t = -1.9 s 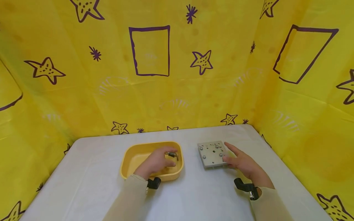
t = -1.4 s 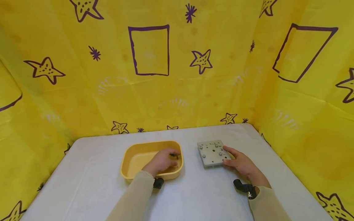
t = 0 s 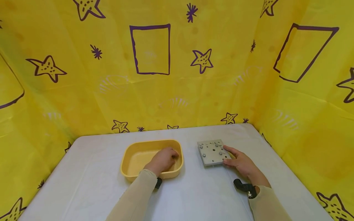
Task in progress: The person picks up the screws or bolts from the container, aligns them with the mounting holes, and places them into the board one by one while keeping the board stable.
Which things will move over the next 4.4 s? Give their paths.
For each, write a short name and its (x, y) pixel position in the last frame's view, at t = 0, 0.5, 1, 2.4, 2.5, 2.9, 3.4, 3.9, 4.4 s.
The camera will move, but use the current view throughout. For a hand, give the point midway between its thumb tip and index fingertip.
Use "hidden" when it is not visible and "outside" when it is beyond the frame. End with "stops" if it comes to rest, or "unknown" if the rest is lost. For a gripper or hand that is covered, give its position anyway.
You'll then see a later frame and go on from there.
small silver screw: hidden hidden (176, 157) (190, 146) (194, 145) (201, 149) (207, 153) (209, 154) (211, 158)
left hand: (173, 160) (174, 160) (174, 163) (190, 147) (193, 147) (205, 152) (210, 156) stops

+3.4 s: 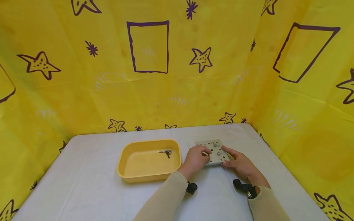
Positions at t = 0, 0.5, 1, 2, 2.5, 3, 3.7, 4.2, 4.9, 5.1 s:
small silver screw: (206, 153) (208, 155) (210, 158) (211, 161) stops
slim silver screw: (168, 155) (168, 155) (168, 155) (168, 155) (168, 155) (168, 155) (168, 157) (168, 158) (165, 147) (173, 148)
left hand: (209, 157) (210, 158) (210, 158) (189, 147) (166, 154) (167, 159) (166, 162) (166, 164) (169, 151) (174, 148)

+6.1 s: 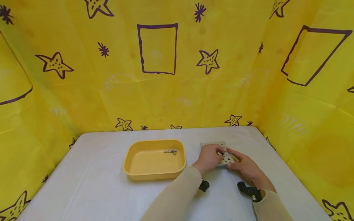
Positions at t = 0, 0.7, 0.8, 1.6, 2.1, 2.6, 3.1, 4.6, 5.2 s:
slim silver screw: (220, 154) (226, 156) (226, 157) (229, 160) stops
long silver screw: (167, 152) (167, 152) (167, 152) (167, 152) (167, 152) (167, 152) (167, 151) (164, 145) (183, 143)
left hand: (223, 156) (227, 158) (226, 159) (224, 156) (184, 144) (167, 154) (166, 155) (165, 148) (183, 144)

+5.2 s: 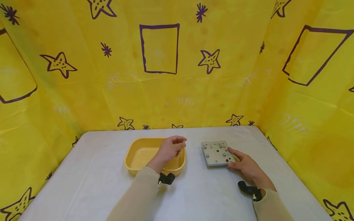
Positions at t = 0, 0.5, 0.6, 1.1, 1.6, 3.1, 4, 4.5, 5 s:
long silver screw: (184, 142) (214, 147) (218, 149) (225, 152) (227, 153) stops
left hand: (184, 143) (214, 148) (219, 150) (227, 154) (229, 155) (225, 153) (175, 148) (175, 152) (174, 154)

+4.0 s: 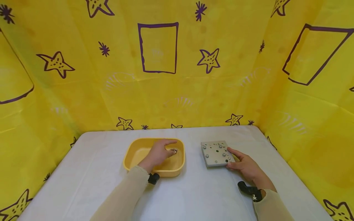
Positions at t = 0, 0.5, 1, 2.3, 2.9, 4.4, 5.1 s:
thick silver bolt: (175, 152) (175, 151) (176, 151) (185, 144) (212, 144) (217, 149) (217, 150)
left hand: (174, 148) (174, 153) (174, 155) (184, 143) (212, 144) (216, 150) (207, 146)

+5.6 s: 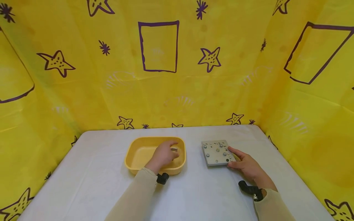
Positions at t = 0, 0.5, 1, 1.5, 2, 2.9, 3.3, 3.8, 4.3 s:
silver screw: (174, 150) (174, 150) (174, 152) (174, 152) (169, 149) (201, 139) (217, 142) (223, 143) (225, 144)
left hand: (176, 150) (173, 154) (172, 157) (172, 158) (172, 151) (202, 141) (217, 144) (224, 144) (227, 146)

